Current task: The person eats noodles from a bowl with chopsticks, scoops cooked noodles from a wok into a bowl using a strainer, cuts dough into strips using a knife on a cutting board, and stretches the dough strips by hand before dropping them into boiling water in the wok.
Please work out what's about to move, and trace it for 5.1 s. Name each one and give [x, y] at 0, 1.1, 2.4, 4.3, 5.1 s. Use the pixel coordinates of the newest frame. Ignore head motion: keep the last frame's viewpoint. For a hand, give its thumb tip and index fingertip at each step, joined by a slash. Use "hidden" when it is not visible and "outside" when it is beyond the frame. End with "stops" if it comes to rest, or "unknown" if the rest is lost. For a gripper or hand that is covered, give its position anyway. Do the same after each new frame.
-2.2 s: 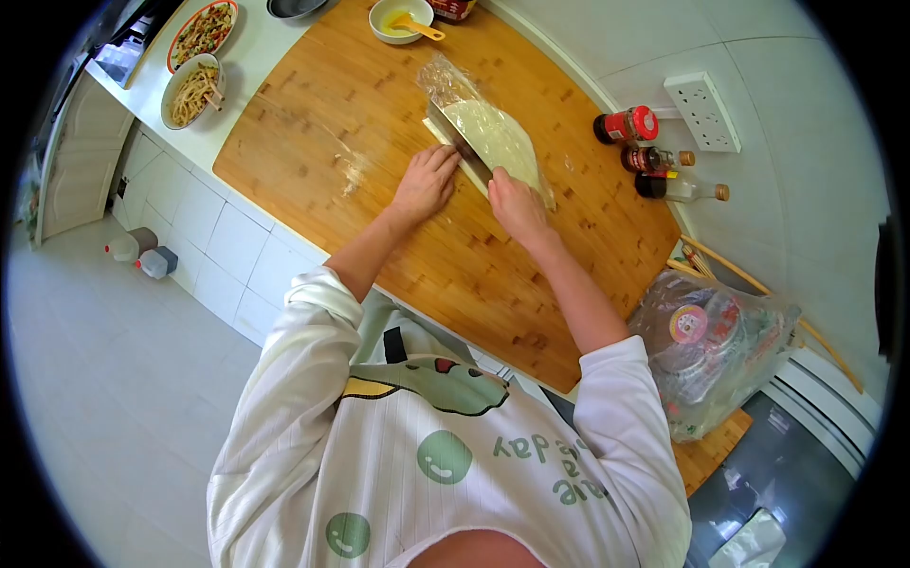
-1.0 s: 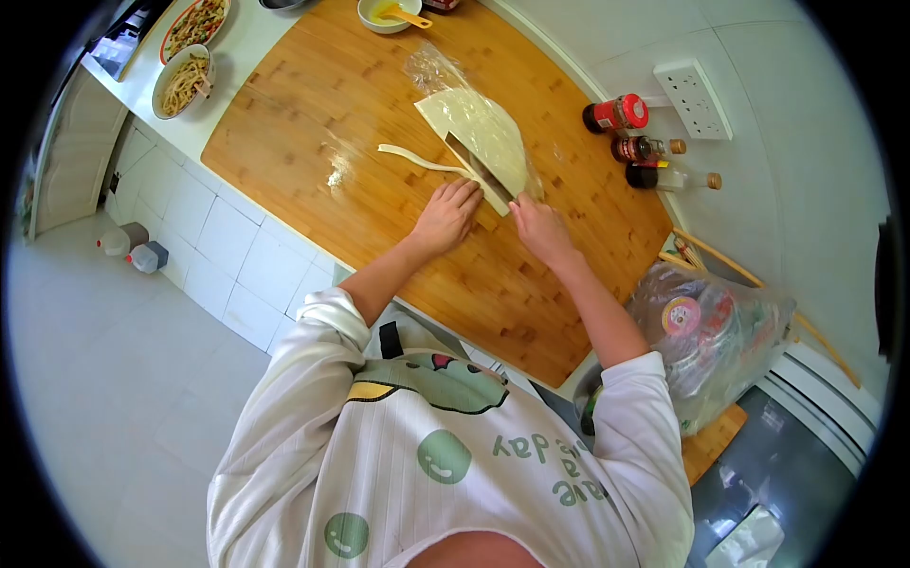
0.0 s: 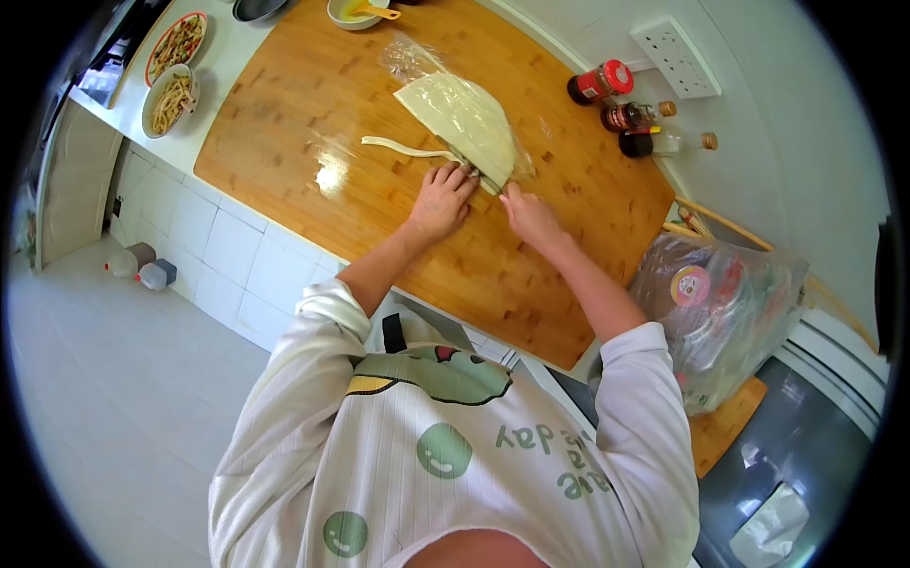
steel cleaver: [478, 172] [586, 249] stops
dough strip: [435, 153] [444, 164] [506, 300] hidden hidden
left hand: [465, 204]/[476, 178] [378, 144]/[376, 138] [140, 26]/outside unknown
right hand: [505, 200]/[515, 201] [505, 210]/[514, 205] [773, 217]/[765, 190] [60, 148]/[67, 134] unknown

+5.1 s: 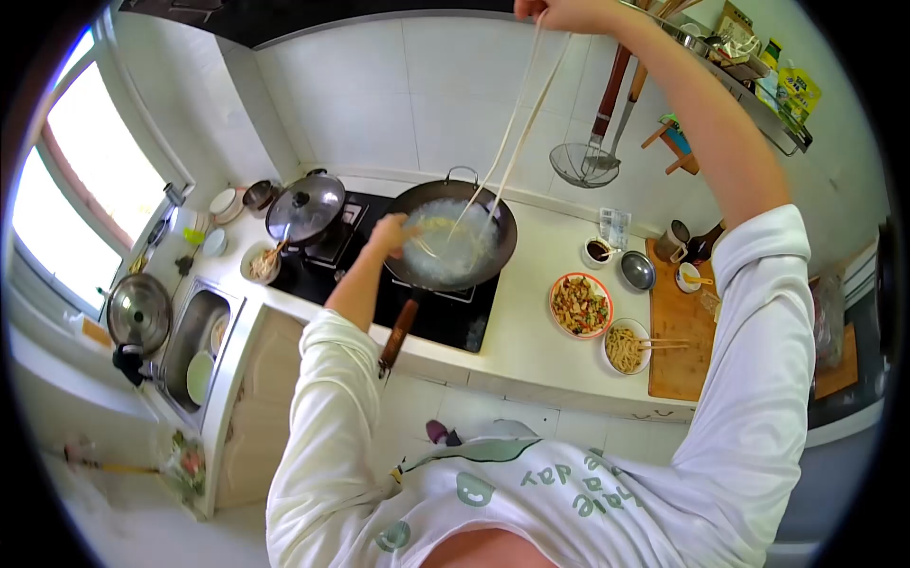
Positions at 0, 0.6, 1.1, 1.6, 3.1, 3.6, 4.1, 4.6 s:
steel cleaver: [772, 344] [772, 344] [772, 344] [772, 344] [772, 344] [773, 343] [766, 330] [725, 321]
dough strip: [509, 159] [450, 128] hidden hidden hidden hidden hidden hidden
left hand: [417, 233]/[404, 226] [450, 112]/[445, 94] unknown
right hand: [550, 17]/[531, 11] [450, 38]/[433, 42] unknown

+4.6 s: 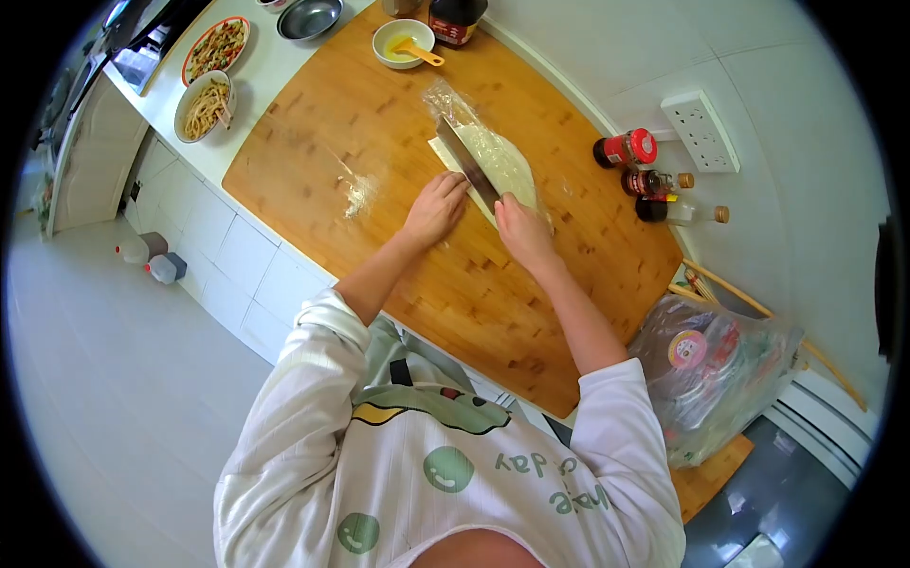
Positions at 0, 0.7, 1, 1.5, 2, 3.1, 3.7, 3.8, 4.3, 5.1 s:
steel cleaver: [468, 163] [462, 163] [462, 164] [467, 186] [498, 215] [584, 263] [596, 301] stops
dough strip: hidden [456, 170] [456, 170] [458, 191] [466, 202] [471, 204] [476, 208] [473, 205] [474, 205] [418, 239]
left hand: [464, 201]/[468, 183] [460, 203]/[468, 185] [462, 203]/[469, 185] [458, 226]/[462, 208] [487, 247]/[496, 226] [413, 208]/[407, 188] [417, 201]/[418, 197] [412, 199]/[413, 197] [419, 200]/[420, 197] [157, 183]/[169, 168]
right hand: [498, 205]/[509, 213] [492, 200]/[502, 208] [491, 199]/[501, 208] [495, 223]/[505, 225] [529, 251]/[536, 250] [578, 302]/[588, 297] [551, 298]/[562, 295] [527, 265]/[536, 264] [510, 245]/[514, 249] [680, 293]/[680, 281]

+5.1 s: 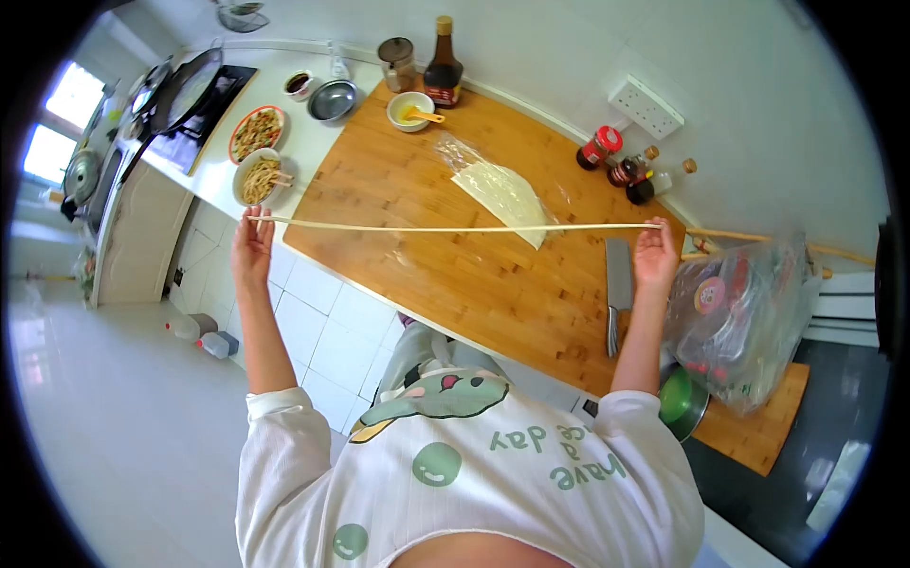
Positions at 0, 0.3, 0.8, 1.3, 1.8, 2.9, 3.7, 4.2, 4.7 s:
dough strip: [455, 230] [400, 249] [421, 252] [420, 257] hidden [148, 94] [134, 68] [132, 54] [143, 56]
left hand: [242, 218]/[250, 209] [182, 236]/[189, 224] [415, 165]/[428, 171] [422, 96]/[431, 103] unknown
right hand: [667, 230]/[663, 220] [689, 189]/[685, 180] [417, 172]/[407, 156] [435, 166]/[443, 140] unknown

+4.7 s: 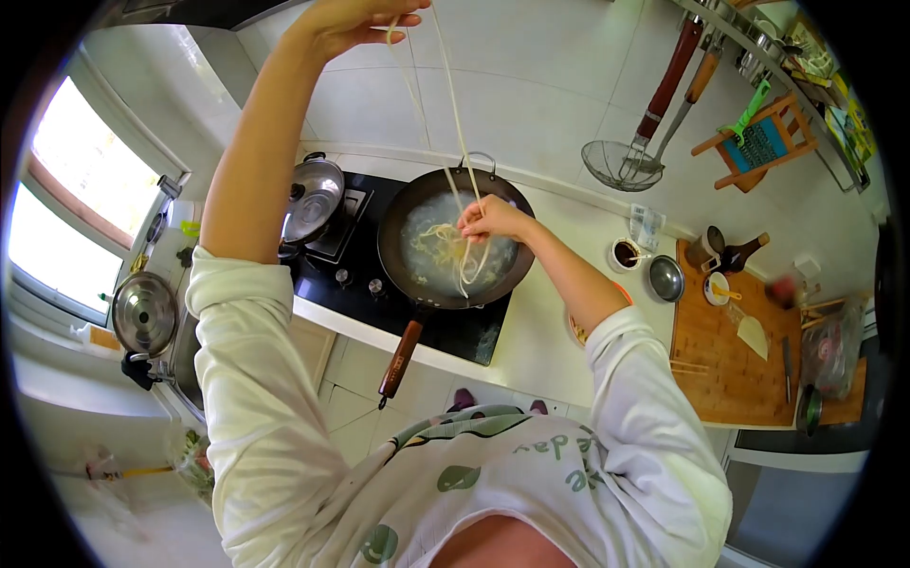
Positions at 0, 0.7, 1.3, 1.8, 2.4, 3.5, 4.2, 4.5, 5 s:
dough strip: [462, 156] [465, 247] hidden hidden hidden hidden hidden hidden hidden
white bowl of noodles with chopsticks: [640, 368] [640, 368] [640, 368] [656, 375] [779, 485] [807, 521] hidden hidden hidden
clear plastic wrap: [752, 329] [752, 329] [752, 329] [752, 329] [752, 329] [752, 329] [752, 329] [755, 327] [747, 307]
left hand: outside [430, 201]/[424, 199] [613, 374]/[606, 366] [647, 376]/[641, 366] [776, 476]/[772, 467] [807, 509]/[798, 512] [743, 327]/[743, 330] [747, 314]/[747, 317] [750, 315]/[747, 309]
right hand: [464, 232]/[461, 228] [558, 245]/[554, 224] [654, 424]/[651, 417] [676, 387]/[671, 378] [772, 502]/[769, 500] [795, 544]/[790, 539] [774, 372]/[777, 365] [772, 347]/[771, 345] [790, 362]/[793, 353]

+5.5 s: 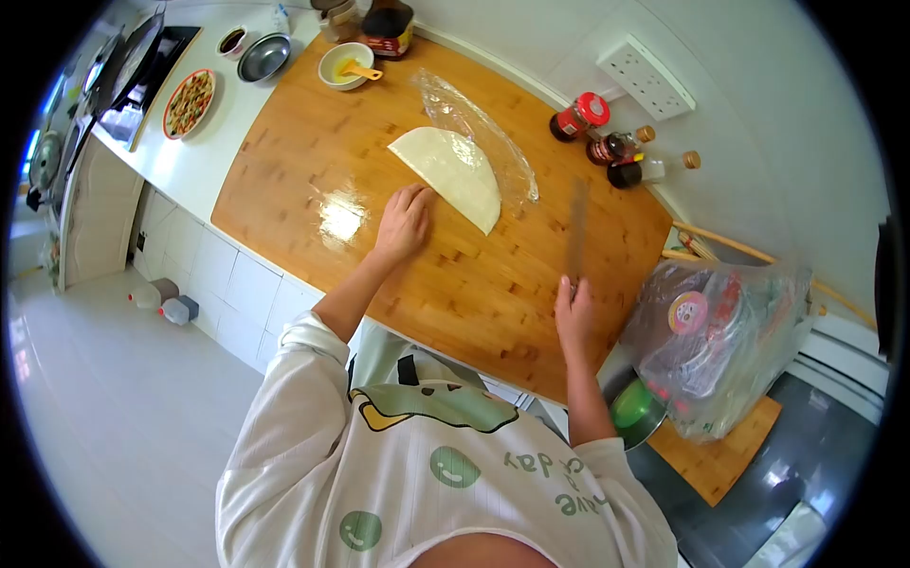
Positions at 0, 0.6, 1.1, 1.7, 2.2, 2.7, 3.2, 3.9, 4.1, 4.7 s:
steel cleaver: [577, 234] [416, 155] [416, 157] [416, 166] [456, 193] [463, 202] [477, 225] [579, 270] [574, 278] [574, 278]
dough strip: hidden hidden [412, 167] [406, 172] [422, 194] [424, 194] [430, 201] [440, 210] [444, 211] [432, 208]
left hand: [425, 210]/[431, 192] [421, 196]/[422, 176] [426, 198]/[428, 179] [425, 202]/[425, 183] [453, 234]/[458, 211] [456, 234]/[465, 212] [439, 239]/[448, 217] [376, 198]/[374, 190] [382, 203]/[383, 193] [377, 195]/[381, 189]
right hand: [563, 285]/[573, 279] [446, 188]/[457, 192] [448, 187]/[460, 192] [446, 192]/[457, 194] [491, 222]/[502, 224] [499, 232]/[510, 233] [512, 257]/[521, 255] [552, 302]/[568, 295] [504, 253]/[512, 238] [502, 229]/[504, 225]

